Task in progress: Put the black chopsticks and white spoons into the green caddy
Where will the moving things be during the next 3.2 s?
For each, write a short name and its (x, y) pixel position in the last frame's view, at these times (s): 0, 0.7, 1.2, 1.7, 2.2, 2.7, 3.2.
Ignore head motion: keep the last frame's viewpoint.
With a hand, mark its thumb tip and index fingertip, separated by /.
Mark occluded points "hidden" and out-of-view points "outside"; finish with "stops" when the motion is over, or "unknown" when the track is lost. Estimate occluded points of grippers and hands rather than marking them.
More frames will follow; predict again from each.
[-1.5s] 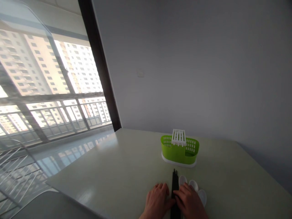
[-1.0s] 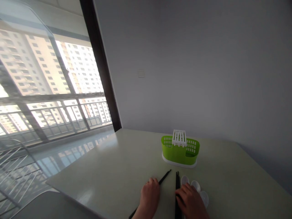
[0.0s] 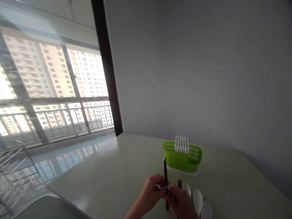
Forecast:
pair of black chopsticks: (167, 184) (165, 135) (174, 144) stops
pair of black chopsticks: (179, 204) (179, 204) (179, 204) (179, 204) (179, 204) (173, 207) (149, 195)
left hand: (166, 188)/(169, 187) (165, 135)/(166, 134) (173, 143)/(174, 143) (173, 145)/(173, 144) (169, 174)/(168, 178) (171, 209)/(168, 202) (153, 191)/(155, 190)
right hand: (166, 195)/(167, 199) (176, 192)/(172, 189) unknown

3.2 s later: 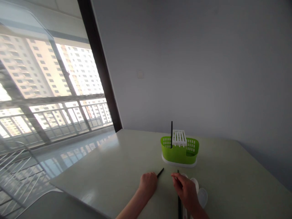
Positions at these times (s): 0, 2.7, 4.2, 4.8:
pair of black chopsticks: (148, 186) (169, 137) stops
pair of black chopsticks: (179, 196) (179, 196) (166, 175) (169, 177)
left hand: (152, 182)/(154, 181) (165, 137)/(164, 134) (166, 172)/(167, 172) (170, 178)/(171, 176)
right hand: (174, 179)/(171, 176) (177, 178)/(175, 174) (167, 189)/(166, 185) (168, 188)/(165, 186)

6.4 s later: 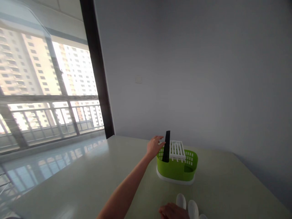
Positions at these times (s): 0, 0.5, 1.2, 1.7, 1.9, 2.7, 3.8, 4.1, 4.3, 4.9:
white spoon: (182, 205) (182, 206) (165, 193) (161, 178) (159, 144) (160, 150) (162, 152) stops
white spoon: (193, 212) (193, 212) (193, 212) (193, 212) (193, 212) (193, 212) (175, 196) (169, 194) (168, 198) (162, 149)
left hand: (163, 143)/(163, 139) (177, 204)/(177, 198) (163, 182)/(164, 180) (156, 172)/(158, 170) (155, 141)/(155, 139) (160, 145)/(159, 144) (172, 184)/(172, 186) (163, 181)/(163, 184) (162, 186)/(162, 189) (155, 142)/(153, 144)

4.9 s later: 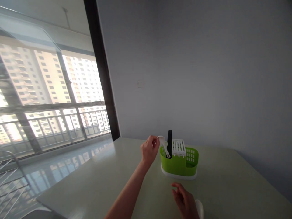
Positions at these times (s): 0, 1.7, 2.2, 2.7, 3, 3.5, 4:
white spoon: (199, 210) hidden (171, 192) (170, 194) (160, 153) (165, 149) (165, 150)
right hand: (173, 192)/(172, 187) (173, 204)/(173, 209) (173, 194)/(174, 188) (168, 199)/(169, 202) (173, 195)/(171, 189) (170, 196)/(169, 193) (172, 196)/(170, 192)

